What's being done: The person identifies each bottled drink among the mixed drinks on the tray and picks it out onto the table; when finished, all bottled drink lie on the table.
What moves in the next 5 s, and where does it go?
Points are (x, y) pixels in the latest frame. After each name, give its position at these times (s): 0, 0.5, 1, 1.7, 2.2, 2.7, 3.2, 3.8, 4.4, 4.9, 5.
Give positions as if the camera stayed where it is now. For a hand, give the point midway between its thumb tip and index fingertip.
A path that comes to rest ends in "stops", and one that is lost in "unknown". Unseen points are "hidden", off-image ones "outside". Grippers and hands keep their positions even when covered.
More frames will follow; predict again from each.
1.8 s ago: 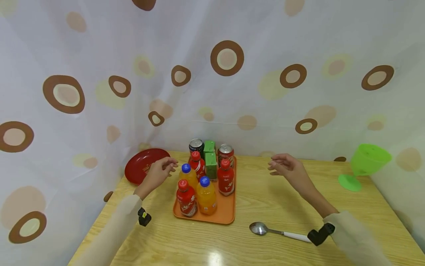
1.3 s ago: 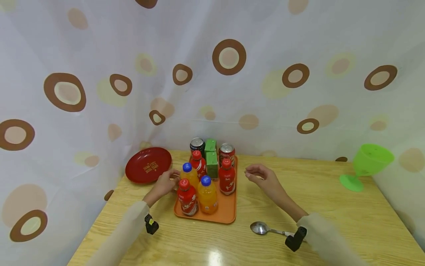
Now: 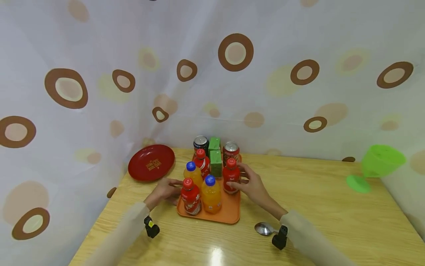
red bottle with red cap: (231, 177) (236, 178) (259, 167) (276, 160) (273, 157) stops
left hand: (190, 185) (190, 182) (191, 179) stops
right hand: (235, 171) (240, 171) (264, 160) (280, 152) (278, 151) (279, 152) (281, 160) (262, 176) (241, 178) (225, 181) (223, 181)

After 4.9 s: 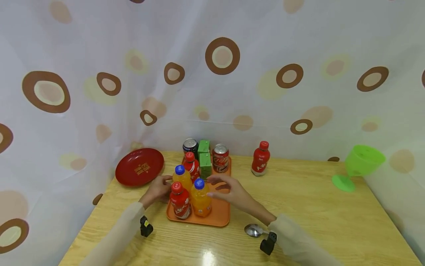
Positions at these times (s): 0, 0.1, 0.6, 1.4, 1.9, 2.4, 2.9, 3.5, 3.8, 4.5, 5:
orange soda bottle with blue cap: (201, 199) (201, 199) (200, 199) (209, 200) (235, 185) (270, 170) (288, 162) (284, 160) stops
right hand: (213, 184) (212, 185) (206, 189) (214, 191) (241, 178) (275, 164) (291, 157) (286, 157) (286, 156) (293, 159) (286, 170)

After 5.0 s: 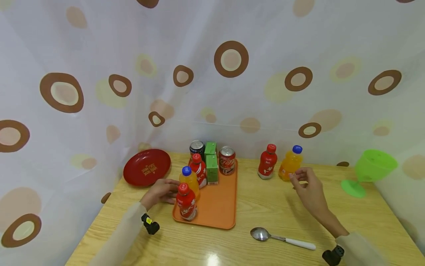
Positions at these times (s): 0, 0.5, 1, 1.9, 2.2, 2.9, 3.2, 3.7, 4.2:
red bottle with red cap: (186, 202) (186, 202) (186, 202) (188, 203) (200, 198) (270, 177) (306, 174) (316, 173) (314, 171)
right hand: (293, 173) (240, 198) (205, 202) (193, 197) (205, 192) (274, 172) (309, 169) (319, 168) (317, 168)

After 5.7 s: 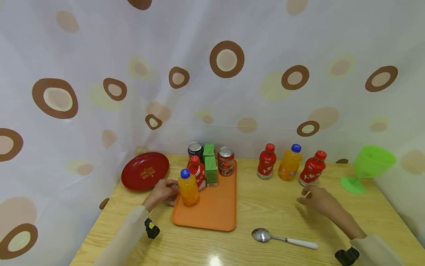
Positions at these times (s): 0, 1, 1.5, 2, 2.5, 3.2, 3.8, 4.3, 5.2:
orange soda bottle with blue cap: (189, 188) (189, 188) (189, 188) (188, 188) (195, 196) (217, 195) (234, 187) (265, 183) (272, 181)

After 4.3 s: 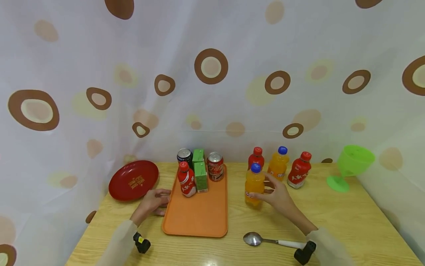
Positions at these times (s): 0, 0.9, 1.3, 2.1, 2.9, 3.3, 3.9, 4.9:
red bottle with red cap: (187, 180) (187, 180) (187, 180) (187, 180) (187, 180) (187, 180) (186, 179) (191, 201)
right hand: (257, 181) (265, 178) (264, 178) (269, 166) (243, 155) (218, 160) (191, 170) (193, 192)

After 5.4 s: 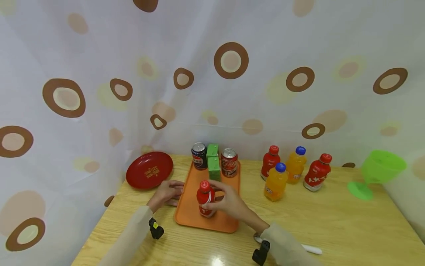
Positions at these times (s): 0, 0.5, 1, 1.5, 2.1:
red bottle with red cap: (207, 199) (228, 200) (280, 195) (305, 190) (299, 185)
right hand: (209, 191) (231, 192) (283, 188) (310, 181) (305, 176)

